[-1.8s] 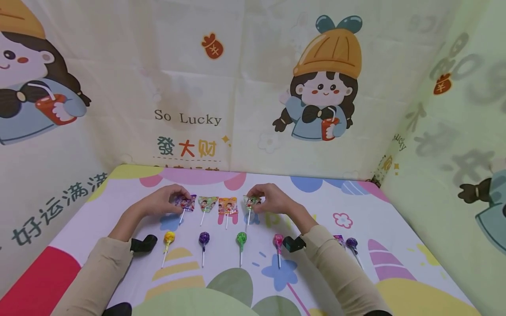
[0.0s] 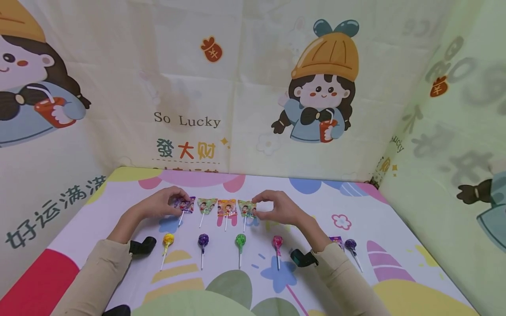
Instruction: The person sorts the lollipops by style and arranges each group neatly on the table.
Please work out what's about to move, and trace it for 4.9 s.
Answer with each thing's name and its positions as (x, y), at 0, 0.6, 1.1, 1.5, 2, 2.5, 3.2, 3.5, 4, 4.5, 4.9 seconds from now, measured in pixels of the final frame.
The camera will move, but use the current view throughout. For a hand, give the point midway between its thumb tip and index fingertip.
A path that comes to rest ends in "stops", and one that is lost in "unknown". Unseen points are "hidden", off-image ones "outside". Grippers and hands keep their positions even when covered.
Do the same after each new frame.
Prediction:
right hand: (253, 210) (264, 222) (269, 230) (275, 234) (288, 236) (300, 239) (315, 241) (320, 241) (326, 247) (328, 250) (327, 251)

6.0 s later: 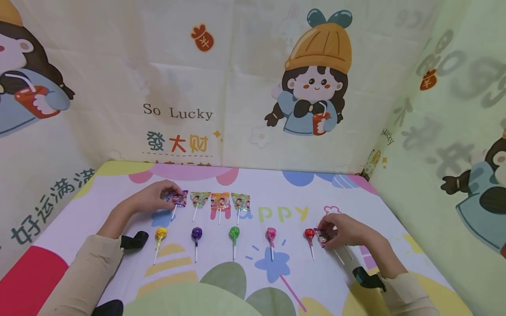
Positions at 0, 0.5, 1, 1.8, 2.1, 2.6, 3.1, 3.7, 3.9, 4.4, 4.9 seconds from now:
purple flat-wrapped lollipop: (326, 234) (325, 234) (323, 234) (323, 227) (320, 219) (306, 209) (295, 207) (282, 201) (278, 200) (268, 200) (261, 200)
right hand: (323, 243) (322, 242) (321, 243) (323, 232) (320, 224) (303, 215) (293, 212) (280, 206) (274, 204) (264, 203) (257, 204)

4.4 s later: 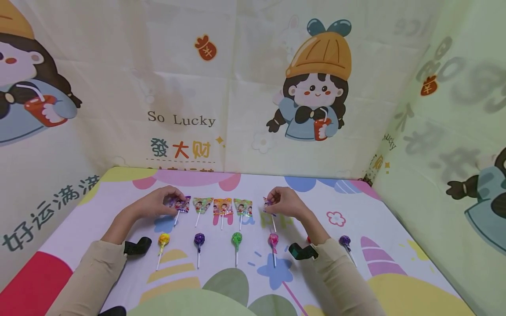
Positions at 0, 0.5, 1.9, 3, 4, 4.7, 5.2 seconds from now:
left hand: (179, 208) (179, 209) (180, 209) (173, 210) (170, 235) (170, 241) (168, 241)
right hand: (266, 208) (259, 209) (261, 211) (257, 228) (216, 240) (196, 241) (194, 242)

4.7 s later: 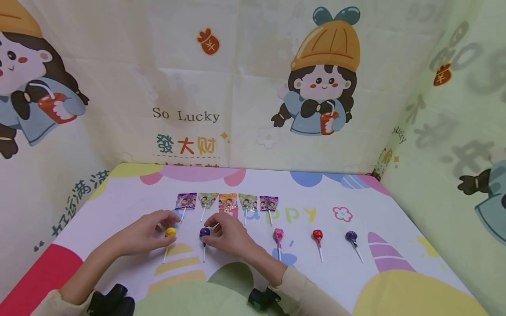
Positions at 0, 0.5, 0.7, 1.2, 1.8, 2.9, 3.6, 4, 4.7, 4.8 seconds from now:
purple ball lollipop: (205, 233) (205, 234) (206, 234) (206, 234) (206, 235) (203, 237) (189, 227) (185, 227) stops
right hand: (201, 236) (199, 237) (199, 238) (200, 238) (200, 238) (197, 241) (183, 230) stops

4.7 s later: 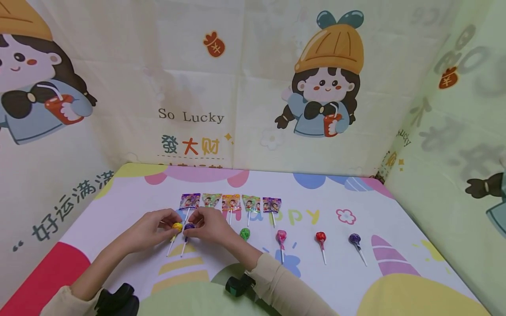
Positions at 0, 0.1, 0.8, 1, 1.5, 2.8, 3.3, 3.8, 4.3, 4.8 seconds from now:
right hand: (184, 231) (184, 231) (191, 232) (198, 233) (213, 235) (242, 233) stops

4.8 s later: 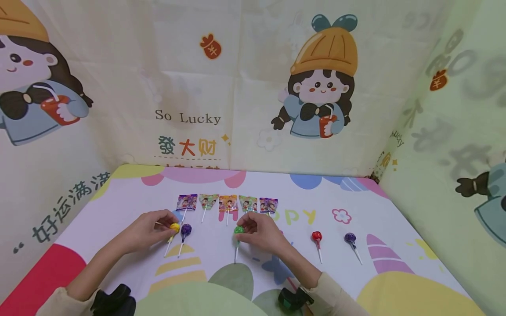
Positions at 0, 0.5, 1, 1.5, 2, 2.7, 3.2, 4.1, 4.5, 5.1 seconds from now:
green ball lollipop: (239, 231) (233, 226) (224, 225) (215, 225) (206, 226) (200, 228) stops
right hand: (236, 235) (229, 230) (220, 228) (211, 228) (202, 229) (195, 231) (194, 233) (193, 232) (198, 232) (209, 234)

